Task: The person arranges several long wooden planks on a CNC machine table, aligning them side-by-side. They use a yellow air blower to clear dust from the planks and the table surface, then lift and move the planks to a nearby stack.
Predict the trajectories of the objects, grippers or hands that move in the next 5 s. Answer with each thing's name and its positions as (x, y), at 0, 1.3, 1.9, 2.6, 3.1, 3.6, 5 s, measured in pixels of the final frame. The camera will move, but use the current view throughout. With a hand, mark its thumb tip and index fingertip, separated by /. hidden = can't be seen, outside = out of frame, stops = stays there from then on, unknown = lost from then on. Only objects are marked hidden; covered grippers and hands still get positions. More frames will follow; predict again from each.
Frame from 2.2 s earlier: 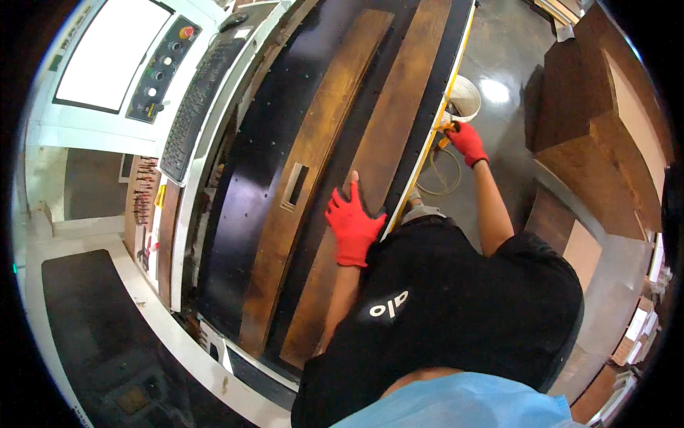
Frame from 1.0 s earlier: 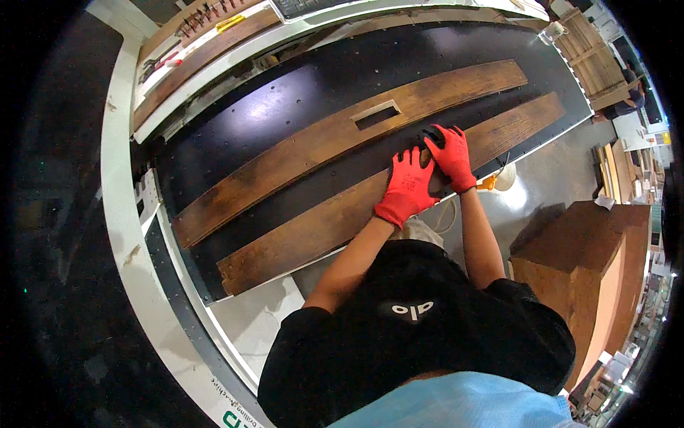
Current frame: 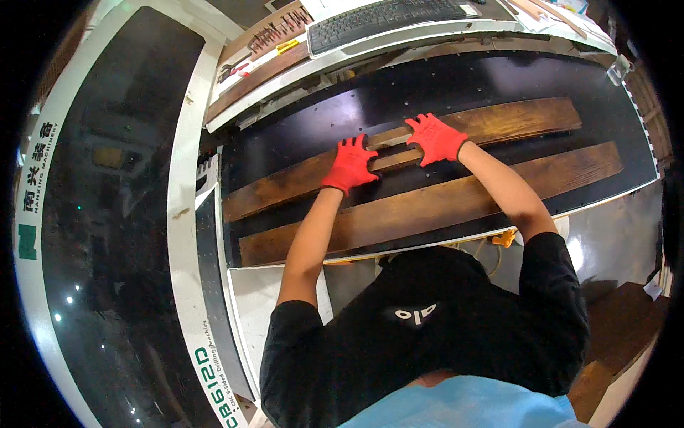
left hand: (375, 180)/(375, 156) (388, 152)/(370, 131) stops
right hand: (423, 166)/(408, 140) (422, 166)/(401, 127) (422, 166)/(400, 129) stops

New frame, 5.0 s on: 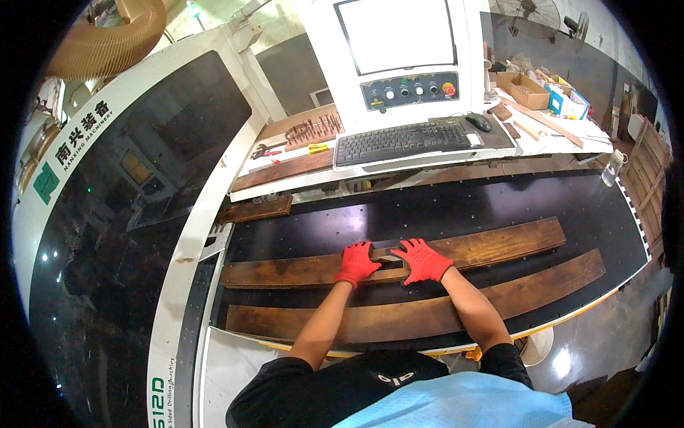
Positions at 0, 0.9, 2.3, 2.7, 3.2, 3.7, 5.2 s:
right hand: (405, 285)/(393, 250) (405, 284)/(393, 250) (412, 281)/(403, 257) stops

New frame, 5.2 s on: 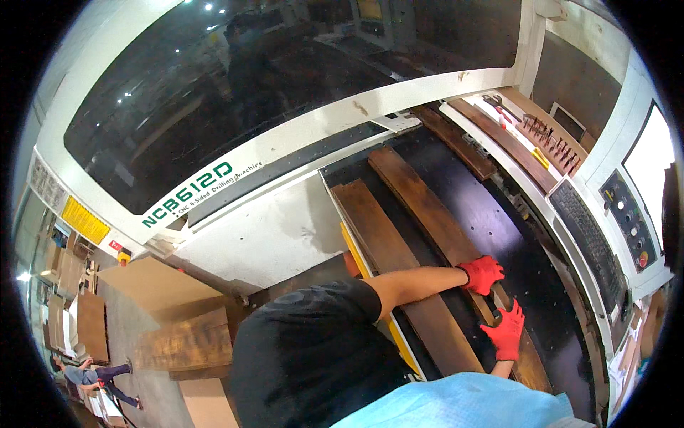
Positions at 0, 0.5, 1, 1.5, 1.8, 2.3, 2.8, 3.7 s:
left hand: (488, 294)/(500, 278) (489, 300)/(498, 288) (492, 306)/(502, 297) (492, 304)/(501, 292) (488, 301)/(500, 284) (408, 210)/(447, 193) (406, 209)/(446, 201) (476, 277)/(490, 264)
right hand: (481, 327)/(498, 309) (482, 331)/(499, 317) (482, 337)/(500, 322) (483, 332)/(502, 316) (480, 326)/(501, 308) (478, 324)/(501, 305) (477, 333)/(501, 316) (505, 373)/(534, 341)

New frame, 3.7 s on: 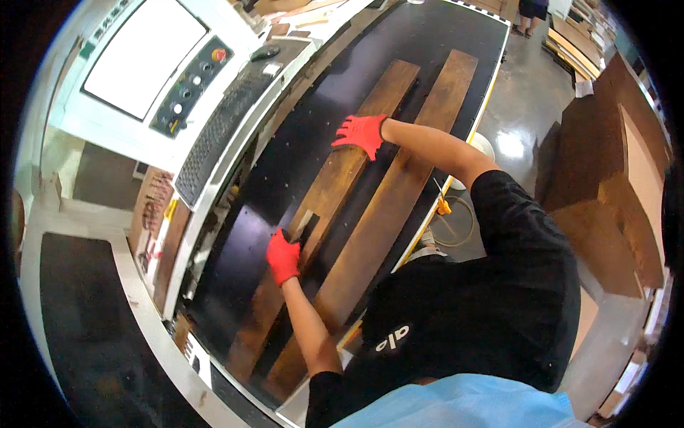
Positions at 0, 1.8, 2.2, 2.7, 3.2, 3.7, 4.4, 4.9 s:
long brown plank with rectangular slot: (306, 228) (294, 242) stops
left hand: (297, 239)/(280, 230) (327, 265)/(305, 249) (344, 201)/(318, 180) (421, 192)/(414, 169) (378, 164)/(343, 141) (377, 165)/(347, 144) (365, 163)/(355, 159) (365, 162)/(352, 157)
right hand: (373, 157)/(330, 146) (383, 241)/(353, 219) (345, 295)/(320, 277) (342, 289)/(321, 284) (346, 294)/(317, 283) stops

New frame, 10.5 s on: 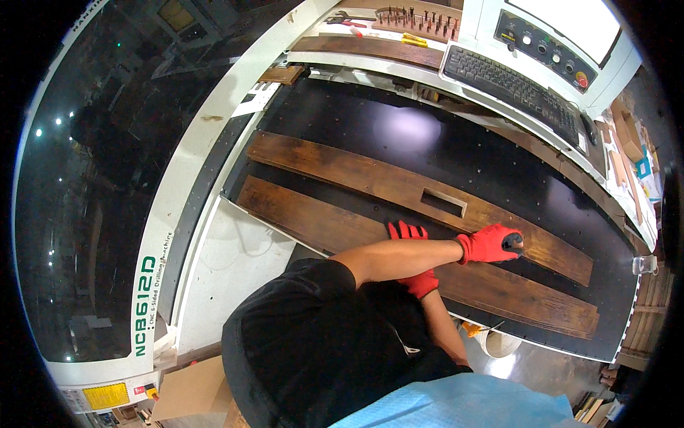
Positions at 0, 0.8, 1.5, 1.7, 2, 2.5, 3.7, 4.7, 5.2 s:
long brown plank with rectangular slot: (280, 74) (280, 74) (280, 74) (280, 74) (280, 74) (280, 74) (280, 74) (477, 166) (476, 200)
left hand: (515, 258)/(519, 243) (516, 258)/(519, 243) (515, 259)/(518, 242) (515, 258)/(519, 243) (515, 258)/(519, 243) (515, 259)/(519, 242) (477, 163)/(483, 135) (423, 174)/(445, 133) (415, 208)/(441, 169)
right hand: (384, 257)/(389, 225) (384, 257)/(390, 225) (385, 257)/(389, 224) (384, 258)/(389, 225) (384, 257)/(389, 225) (385, 257)/(390, 226) (437, 298)/(456, 256) (443, 302)/(465, 263) (443, 301)/(464, 261)

